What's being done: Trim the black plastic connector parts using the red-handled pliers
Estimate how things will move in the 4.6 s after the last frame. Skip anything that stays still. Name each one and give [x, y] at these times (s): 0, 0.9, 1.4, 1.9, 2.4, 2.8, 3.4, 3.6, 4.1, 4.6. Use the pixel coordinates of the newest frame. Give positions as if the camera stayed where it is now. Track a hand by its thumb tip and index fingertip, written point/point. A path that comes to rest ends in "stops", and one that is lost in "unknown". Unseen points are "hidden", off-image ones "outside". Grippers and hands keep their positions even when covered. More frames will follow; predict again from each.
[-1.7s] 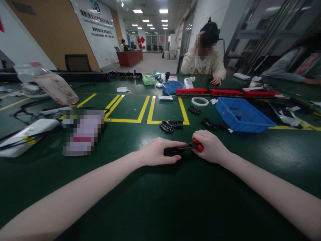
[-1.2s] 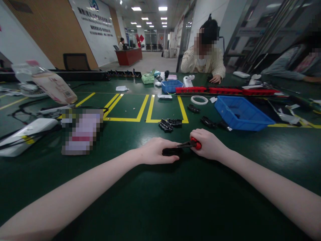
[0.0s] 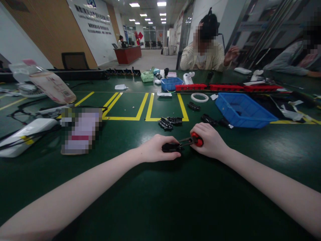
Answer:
red-handled needle-nose pliers: [194, 139] [195, 143] [196, 143] [196, 145] [195, 145] [195, 147] [197, 145] [197, 145] [196, 147] [194, 146]
black plastic connector part: [172, 148] [170, 151] [171, 152] stops
left hand: [181, 156]/[180, 148] [179, 161]/[179, 152] [180, 163]/[181, 153] [178, 162]/[178, 154] [179, 163]/[178, 155] [180, 164]/[179, 155] [180, 165]/[180, 155] [180, 165]/[180, 156] [180, 164]/[179, 155] [180, 162]/[180, 152]
right hand: [192, 141]/[193, 138] [192, 144]/[194, 143] [193, 144]/[196, 143] [194, 147]/[196, 145] [193, 147]/[196, 145] [193, 147]/[195, 146] [193, 147]/[196, 145] [193, 147]/[196, 146] [193, 147]/[195, 147] [192, 147]/[194, 146]

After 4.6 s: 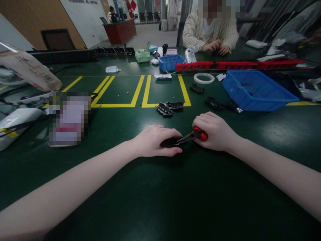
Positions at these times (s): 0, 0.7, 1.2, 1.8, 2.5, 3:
left hand: [181, 152]/[181, 141] [181, 153]/[181, 141] [182, 149]/[180, 138] [182, 150]/[181, 136] [181, 149]/[188, 129] [181, 150]/[187, 135]

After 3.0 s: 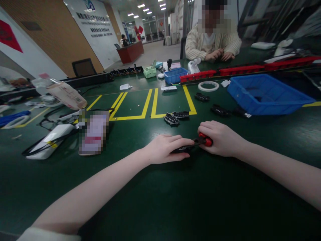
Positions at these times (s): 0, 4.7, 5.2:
black plastic connector part: [183, 149] [174, 144] [174, 140]
left hand: [188, 157]/[193, 143] [177, 142]/[183, 136] [178, 140]/[183, 126]

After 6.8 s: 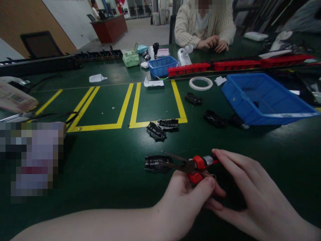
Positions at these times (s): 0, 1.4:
red-handled needle-nose pliers: [197, 169] [221, 175]
left hand: [224, 173]/[217, 187] [197, 238]/[198, 230]
right hand: [215, 191]/[216, 154] [227, 186]/[224, 155]

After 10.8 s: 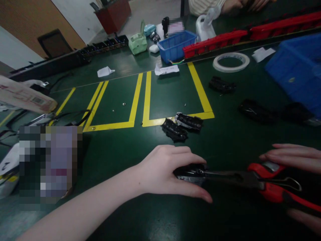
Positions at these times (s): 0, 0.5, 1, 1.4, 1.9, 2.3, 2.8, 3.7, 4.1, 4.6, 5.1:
red-handled needle-nose pliers: hidden hidden [255, 178] [257, 182] [260, 184] [262, 178] [263, 178] [252, 177] [253, 176] [265, 173] [265, 183]
black plastic connector part: [190, 174] [192, 176] [189, 174] [190, 174] [191, 177] [191, 170] [193, 170] [185, 164] [186, 169] [187, 174] [186, 174]
left hand: [214, 201]/[208, 166] [216, 202]/[210, 163] [206, 203]/[209, 161] [207, 199]/[210, 162] [210, 207]/[213, 169] [207, 193]/[208, 163] [205, 188]/[208, 164] [197, 169]/[202, 167] [195, 162]/[203, 166] [204, 192]/[205, 159] [211, 200]/[192, 169]

